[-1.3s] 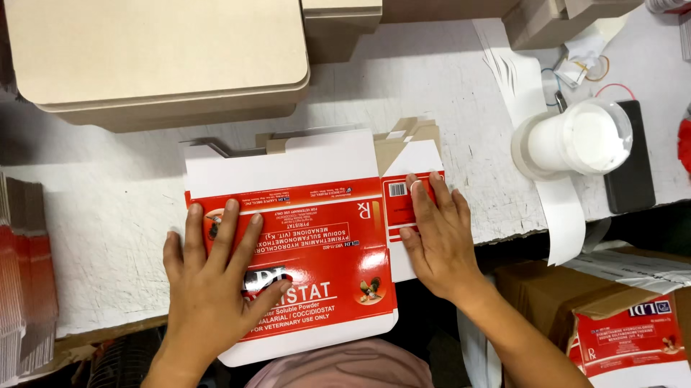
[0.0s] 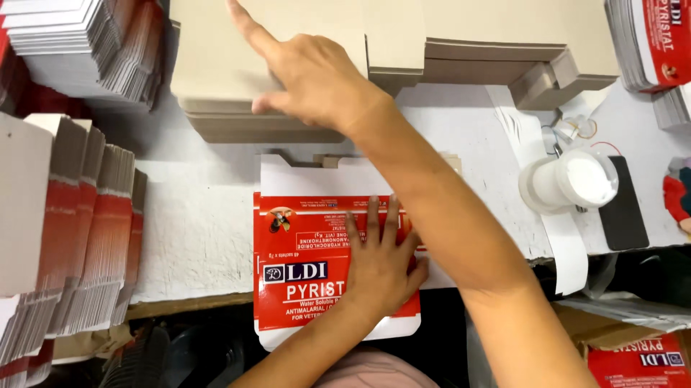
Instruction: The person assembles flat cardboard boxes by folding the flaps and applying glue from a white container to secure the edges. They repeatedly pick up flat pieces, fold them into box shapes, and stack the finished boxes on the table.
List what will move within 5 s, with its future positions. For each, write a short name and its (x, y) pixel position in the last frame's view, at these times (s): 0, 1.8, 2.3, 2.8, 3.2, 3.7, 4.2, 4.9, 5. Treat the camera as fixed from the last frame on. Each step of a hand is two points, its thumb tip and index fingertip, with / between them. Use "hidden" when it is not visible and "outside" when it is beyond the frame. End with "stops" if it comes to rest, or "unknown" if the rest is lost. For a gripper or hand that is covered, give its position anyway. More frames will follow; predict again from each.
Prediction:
red and white Pyristat carton: (324, 32) (347, 238) (348, 238) (344, 236) (348, 241) (349, 243) (348, 238) stops
left hand: (423, 259)/(417, 216) (434, 364)/(423, 303) unknown
right hand: (257, 103)/outside (430, 289)/(431, 230) (443, 218)/(458, 173) (445, 215)/(462, 170) (449, 217)/(465, 172) (450, 219)/(468, 173) (562, 198)/(596, 174) (591, 207)/(595, 188) (600, 219)/(598, 199)

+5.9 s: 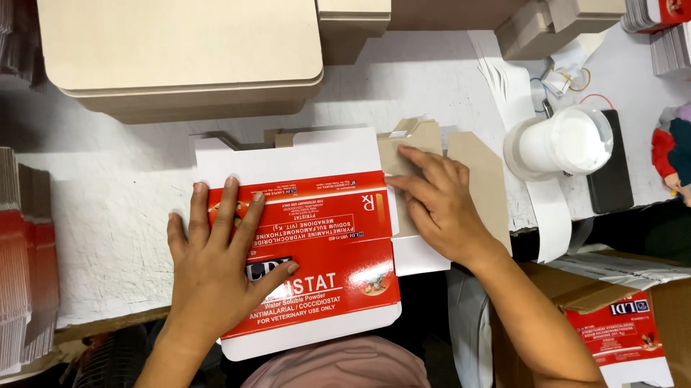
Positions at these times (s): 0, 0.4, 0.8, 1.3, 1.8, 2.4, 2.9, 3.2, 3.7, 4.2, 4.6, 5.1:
red and white Pyristat carton: (322, 235) (325, 231) (325, 233) (315, 239) (312, 236) (308, 235) (305, 238) (303, 233) (306, 236) (309, 235) (308, 237) hidden
red and white Pyristat carton: (221, 38) (221, 38) (221, 38) (221, 38) (221, 38) (221, 38) outside outside outside outside outside (328, 254)
left hand: (296, 268)/(259, 199) (297, 266)/(260, 197) (297, 268)/(259, 199) (295, 267)/(258, 199) (294, 266)/(256, 199) (396, 248)/(390, 195) (395, 256)/(385, 205) (394, 244)/(389, 191) (394, 245)/(388, 192) (393, 245)/(388, 194) (394, 248)/(389, 194) outside/(393, 341)
right hand: (413, 202)/(390, 180) (422, 246)/(397, 225) (490, 214)/(487, 181) (412, 225)/(423, 177) (405, 221)/(416, 173) (414, 170)/(454, 91) (187, 100)/outside (212, 71)/outside outside (455, 69)/outside (475, 41)/outside (404, 245)/(421, 185)

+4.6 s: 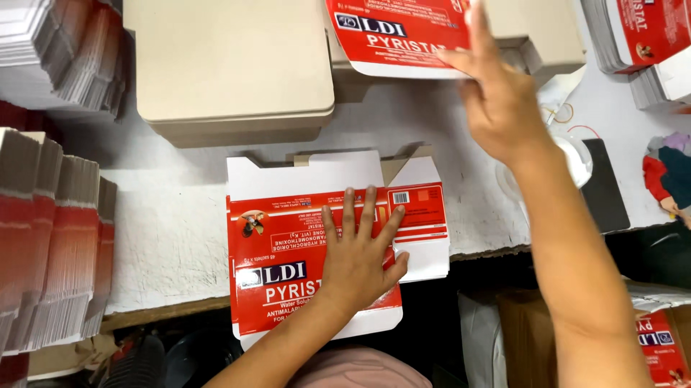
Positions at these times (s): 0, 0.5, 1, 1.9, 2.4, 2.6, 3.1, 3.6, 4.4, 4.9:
red and white Pyristat carton: (410, 22) (345, 253) (335, 240) (340, 245) (339, 245) (336, 245) (336, 246) (335, 244) (330, 241) (328, 243)
left hand: (404, 255)/(399, 207) outside/(404, 342) outside/(402, 362) (304, 275)/(268, 213) stops
right hand: (463, 80)/(481, 14) (412, 249)/(425, 195) (414, 222)/(420, 175) (400, 230)/(428, 176) (410, 226)/(419, 174) (420, 218)/(399, 198) (415, 213)/(393, 197) (424, 257)/(398, 233) (448, 240)/(447, 194) (412, 239)/(424, 195)

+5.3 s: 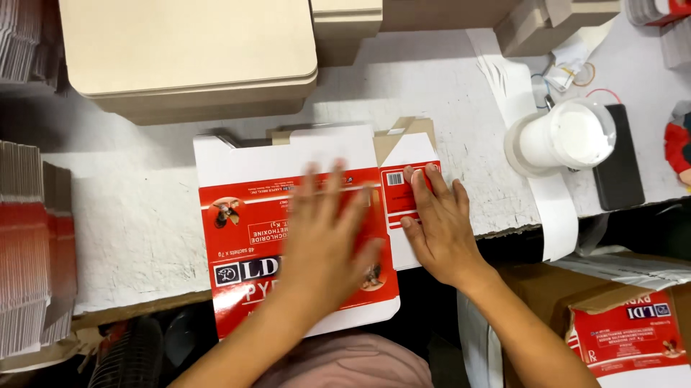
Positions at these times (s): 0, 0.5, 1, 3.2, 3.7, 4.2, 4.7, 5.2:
red and white Pyristat carton: (232, 38) (232, 38) outside (314, 224) (319, 231) (319, 228) stops
left hand: (377, 246)/(365, 186) (397, 235)/(387, 184) (395, 235)/(388, 183) outside/(272, 311) (284, 264)/(244, 199) stops
right hand: (405, 218)/(417, 170) (296, 121)/(240, 51) (194, 103)/outside (401, 195)/(411, 143) (407, 197)/(420, 144) (497, 178)/(546, 125) (549, 161)/(588, 138) (612, 191)/(600, 156)

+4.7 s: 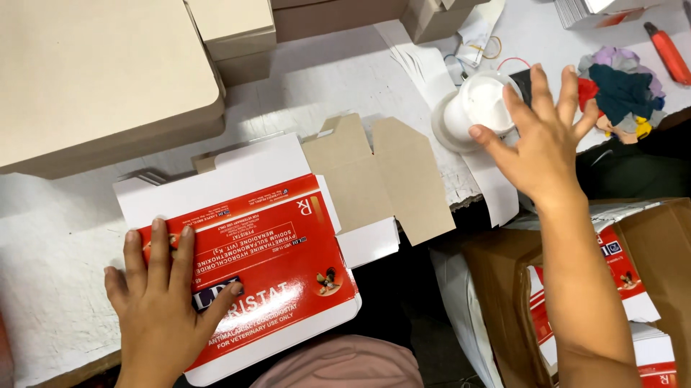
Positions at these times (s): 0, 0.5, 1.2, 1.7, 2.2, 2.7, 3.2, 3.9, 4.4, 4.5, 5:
red and white Pyristat carton: (270, 242) (268, 242) (264, 254) (265, 250) (268, 251) (255, 248) (256, 250) (259, 253) (254, 249) (255, 250) (254, 257)
red and white Pyristat carton: (130, 65) (130, 65) (130, 65) (130, 65) (130, 65) (130, 65) (130, 65) (130, 65) (130, 65) (130, 65) (140, 30)
left hand: (237, 287)/(183, 232) (237, 288)/(183, 233) (240, 293)/(187, 239) (241, 293)/(188, 238) (243, 292)/(188, 237) (242, 292)/(188, 238) (239, 291)/(186, 237) (312, 183)/(281, 179) (345, 246)/(326, 201) stops
right hand: (471, 134)/(500, 106) (524, 150)/(506, 122) (348, 200)/(327, 191) (359, 221)/(333, 211) (374, 244)/(344, 233) (396, 205)/(387, 157) (348, 218)/(350, 172) (341, 219)/(343, 169) (342, 212)/(346, 161) (343, 199)/(356, 134) (105, 148)/outside

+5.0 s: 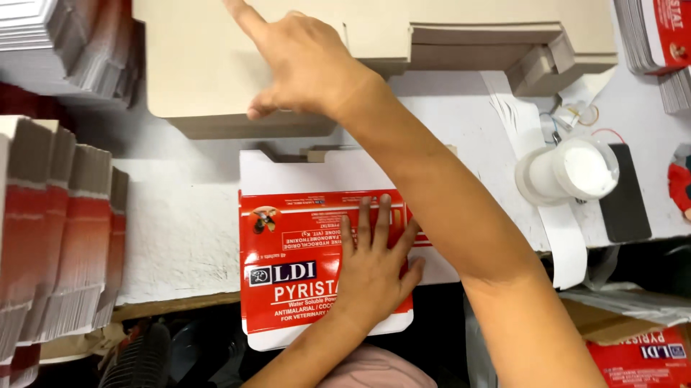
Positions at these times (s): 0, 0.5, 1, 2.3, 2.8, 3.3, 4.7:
red and white Pyristat carton: (313, 32) (384, 20) (429, 32) (341, 237) (346, 241) stops
right hand: (254, 118)/outside (371, 4)/outside (438, 110)/(452, 27) (424, 215)/(424, 177) (425, 213)/(437, 169) (412, 227)/(443, 165) (435, 232)/(412, 214)

